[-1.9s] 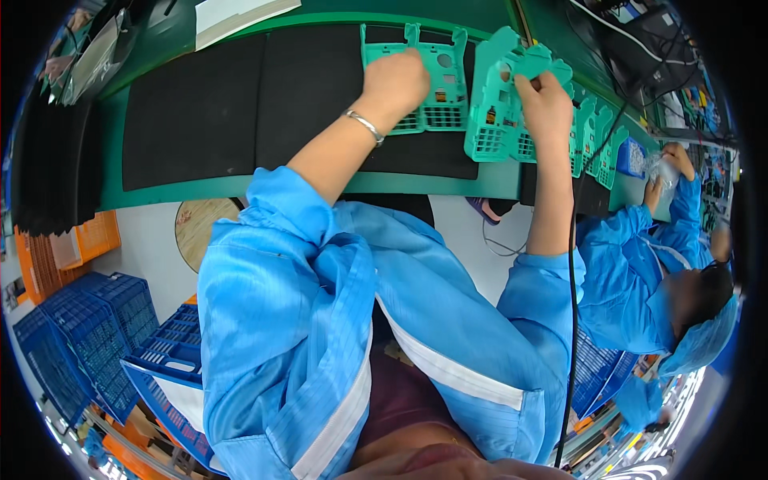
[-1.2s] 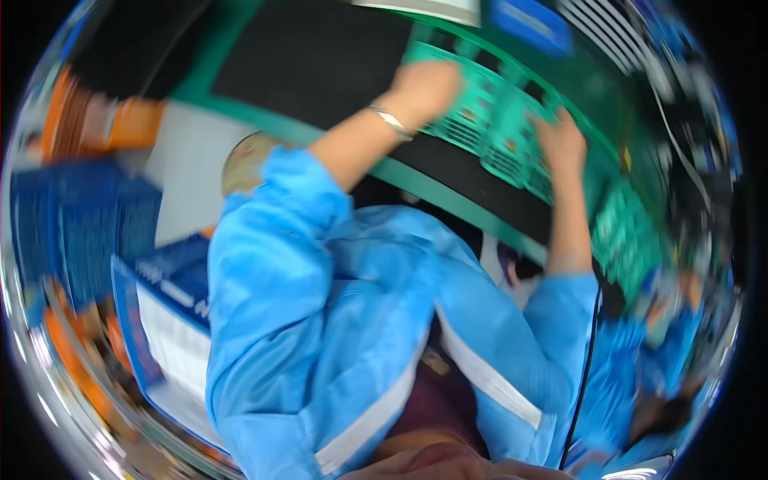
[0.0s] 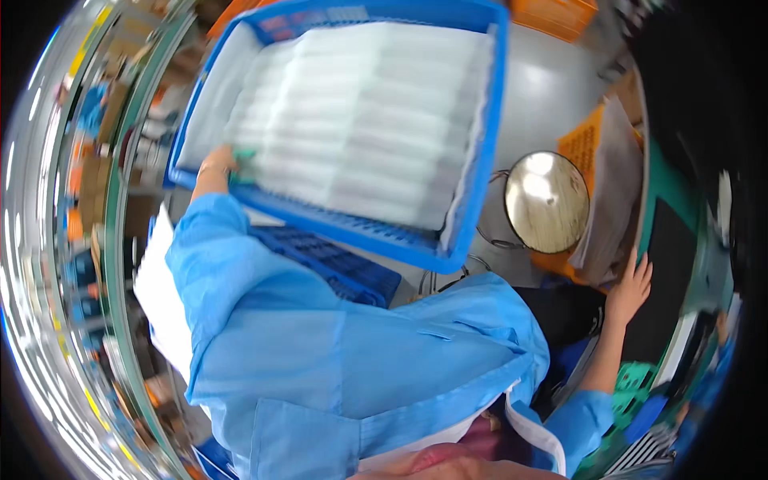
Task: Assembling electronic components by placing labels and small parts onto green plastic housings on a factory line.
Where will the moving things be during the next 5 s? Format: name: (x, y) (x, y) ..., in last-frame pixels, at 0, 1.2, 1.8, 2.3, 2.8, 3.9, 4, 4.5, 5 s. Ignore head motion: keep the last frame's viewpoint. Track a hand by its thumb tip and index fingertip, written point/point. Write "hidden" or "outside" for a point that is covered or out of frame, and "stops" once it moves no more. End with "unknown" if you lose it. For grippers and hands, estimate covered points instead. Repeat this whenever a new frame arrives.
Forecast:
green plastic housing: (242, 166) (595, 298) (671, 310) (670, 293) stops
pair of green plastic housings: hidden hidden hidden hidden (378, 131) (378, 131) (378, 131) (378, 131) (359, 116)
white foam sheet: (360, 120) (360, 120) (354, 87) (360, 117) (117, 147) (203, 436) (233, 375) stops
left hand: (236, 169)/(231, 152) (589, 241)/(615, 226) (400, 156)/(410, 116) (402, 114)/(410, 93) (58, 211)/(55, 201) (235, 375)/(234, 373) (253, 366)/(248, 356) (322, 134)/(326, 120) (326, 105)/(332, 93)
right hand: (629, 281)/(638, 246) (590, 316)/(613, 270) (666, 311)/(668, 302) (641, 306)/(653, 293) (623, 286)/(636, 257) (627, 274)/(638, 244) (627, 277)/(637, 248) (626, 288)/(637, 256) (616, 288)/(631, 260)

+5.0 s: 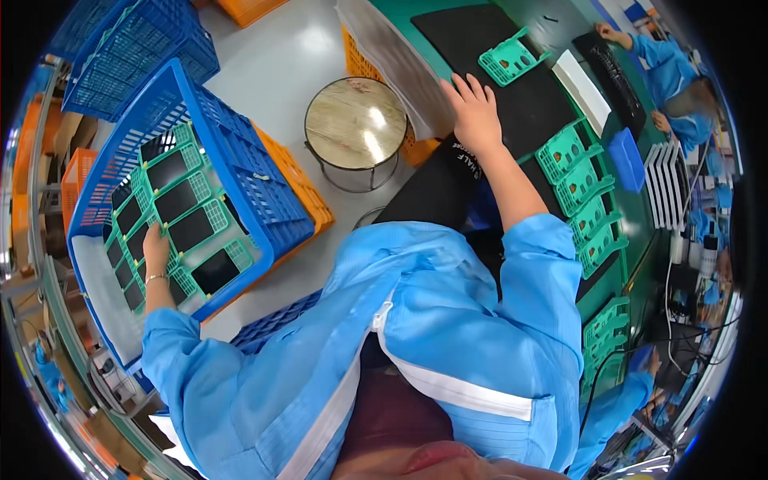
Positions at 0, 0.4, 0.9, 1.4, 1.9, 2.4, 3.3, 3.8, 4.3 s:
green plastic housing: (509, 61) (518, 60) (528, 91) stops
pair of green plastic housings: (188, 216) (119, 217) (460, 42) (487, 39) stops
green plastic housing: (222, 266) (222, 266) (222, 266) (222, 266) (222, 266) (219, 278) (549, 167) (536, 124) (526, 124)
white label sheet: (582, 91) (582, 91) (582, 91) (582, 91) (582, 91) (582, 91) (582, 91) (582, 91) (568, 101)
left hand: (163, 233)/(159, 221) (81, 222)/(71, 206) (488, 2)/(484, 2) outside (164, 188)/(161, 179) (208, 283)/(204, 265) (517, 134)/(524, 111) (535, 82)/(538, 69) (559, 78)/(547, 56)
right hand: (467, 113)/(450, 82) (501, 84)/(495, 69) (523, 123)/(525, 119) (516, 135)/(517, 122) (531, 130)/(528, 117) (520, 135)/(519, 120) (560, 174)/(573, 163) (548, 138)/(560, 129) (580, 220)/(581, 208)

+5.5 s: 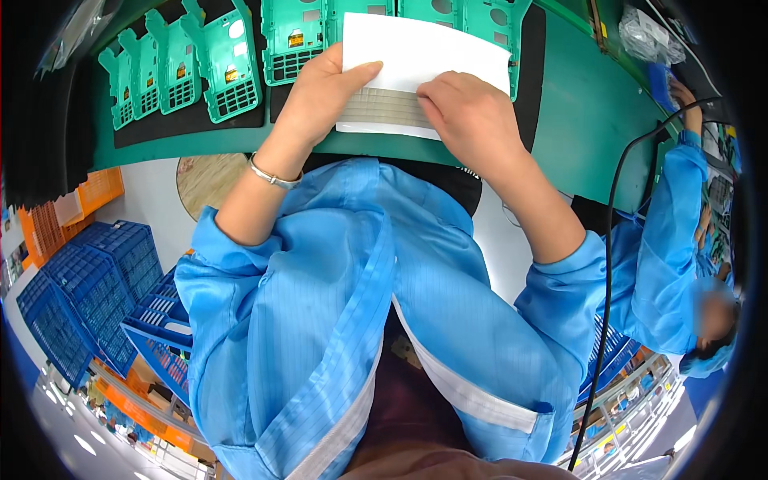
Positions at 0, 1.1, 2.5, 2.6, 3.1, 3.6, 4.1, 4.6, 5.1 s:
white label sheet: (420, 74) (423, 126) (417, 89) (413, 97) (408, 112) (396, 124) (402, 89) (384, 105) (388, 102)
small grey label: hidden hidden (398, 115) (414, 104) (441, 26) (431, 30) (434, 25) (434, 25) hidden
small grey label: hidden hidden hidden hidden hidden hidden (376, 114) (377, 74) (374, 11)
left hand: (380, 65)/(382, 53) (385, 115)/(389, 99) (367, 82)/(369, 68) (364, 90)/(362, 76) (361, 102)/(363, 88) (347, 107)/(350, 91) (355, 90)/(353, 79) (337, 96)/(340, 85) (331, 98)/(335, 88)
right hand: (432, 101)/(436, 100) (516, 43)/(518, 40) (418, 120)/(419, 117) (436, 96)/(433, 90) (454, 24)/(459, 25) (442, 29)/(446, 27) (388, 117)/(393, 114) (396, 75)/(395, 72) (392, 5)/(393, 1)

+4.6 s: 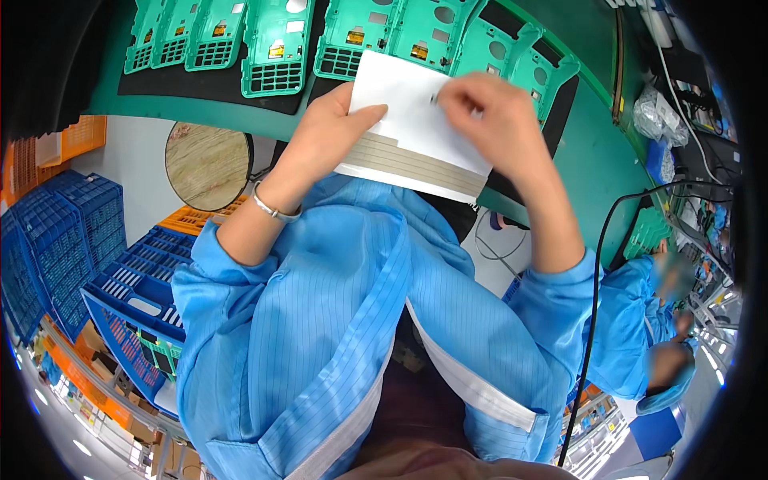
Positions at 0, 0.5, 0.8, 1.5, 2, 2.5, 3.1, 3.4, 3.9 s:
white label sheet: (418, 126) (419, 122) (418, 120) (414, 121) (420, 122) (421, 124) (432, 144) (433, 145) (440, 133)
small grey label: (434, 100) (441, 35) (440, 34) (438, 34) (448, 36) (447, 36) (444, 36) stops
left hand: (382, 107)/(383, 95) (376, 106)/(378, 97) (374, 106)/(378, 95) (373, 105)/(373, 95) (375, 106)/(376, 95) (378, 109)/(379, 92) (386, 111)/(385, 78) (390, 107)/(388, 78) (400, 109)/(405, 79)
right hand: (449, 106)/(449, 102) (458, 35)/(459, 31) (455, 33)/(457, 31) (453, 32)/(458, 34) (477, 42)/(474, 36) (464, 33)/(460, 28) (448, 48)/(446, 41) (446, 47)/(448, 43) (455, 34)/(457, 34)

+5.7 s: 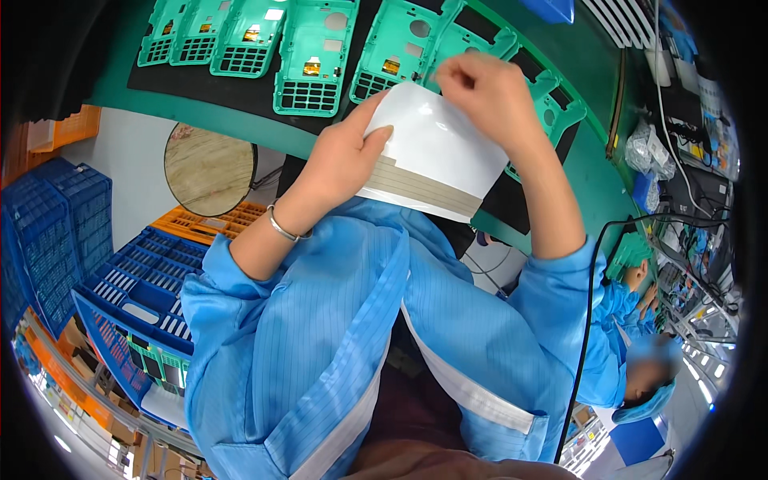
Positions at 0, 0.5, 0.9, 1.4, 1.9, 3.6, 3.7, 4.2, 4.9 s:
green plastic housing: (397, 50) (397, 50) (397, 50) (397, 50) (397, 50) (544, 166) (563, 184) (577, 194) (583, 197)
green plastic housing: (462, 46) (455, 57) (451, 65) (446, 73) (520, 134) (601, 215) stops
green plastic housing: hidden hidden hidden (486, 106) (537, 163) (601, 227) stops
green plastic housing: (554, 120) (554, 120) (554, 120) (526, 131) (563, 190) (620, 238) (620, 238) (620, 238) (628, 243)
white label sheet: (432, 154) (433, 152) (433, 152) (394, 165) (447, 130) (400, 72) stops
black mat: (462, 108) (462, 108) (462, 108) (454, 108) (534, 184) (592, 232) stops
clear bag of small parts: (648, 150) (648, 150) (648, 150) (648, 150) (648, 150) (621, 172) (629, 187) (625, 271) (624, 244)
small grey label: (436, 79) (411, 48) (411, 49) (415, 50) hidden hidden hidden hidden hidden
left hand: (388, 130)/(388, 99) (391, 130)/(392, 106) (390, 129)/(394, 106) (336, 130)/(346, 108) (424, 86)/(426, 70) (536, 111)/(540, 116) (564, 133)/(566, 135) (594, 166)/(593, 165) (585, 161)/(596, 139)
right hand: (446, 87)/(446, 85) (426, 48)/(428, 48) (432, 51)/(433, 51) (560, 160)/(568, 156) (600, 212)/(603, 206) (665, 193)/(667, 183) (666, 214)/(669, 205) (652, 293)/(657, 284) (651, 272)/(652, 265)

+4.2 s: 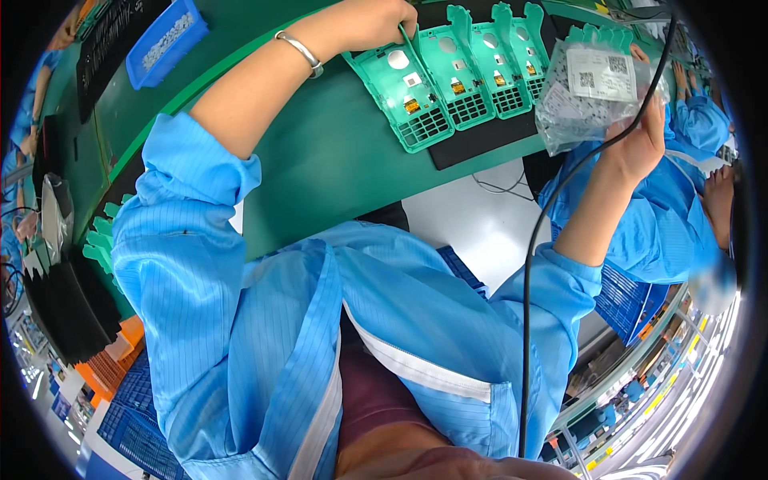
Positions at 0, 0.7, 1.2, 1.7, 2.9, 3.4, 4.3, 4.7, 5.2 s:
green plastic housing: (403, 91) (416, 85) (422, 80) (332, 123) (332, 123) (332, 123) hidden hidden hidden
green plastic housing: (455, 74) (455, 74) (468, 69) (402, 82) (402, 82) (402, 82) hidden hidden hidden
green plastic housing: (497, 70) (497, 70) (511, 66) (475, 63) (475, 63) (475, 63) hidden hidden hidden
black mat: (486, 102) (486, 102) (483, 89) (464, 66) stops
clear bag of small parts: (590, 96) (555, 64) (594, 151) (429, 96) (190, 82) (121, 85) (145, 49) (152, 24) (149, 19)
left hand: (402, 36)/(405, 36) (361, 59)/(353, 23) (431, 112)/(411, 68) (388, 164)/(369, 82) (148, 124)/(150, 96) (89, 108)/(92, 84) (137, 88)/(128, 70) (107, 67)/(101, 47) (95, 61)/(95, 36)
right hand: (652, 95)/(649, 75) (624, 67)/(619, 55) (650, 159)/(649, 141) (500, 83)/(486, 67) (209, 109)/(206, 48) (144, 68)/(144, 36) (144, 16)/(144, 13) outside outside

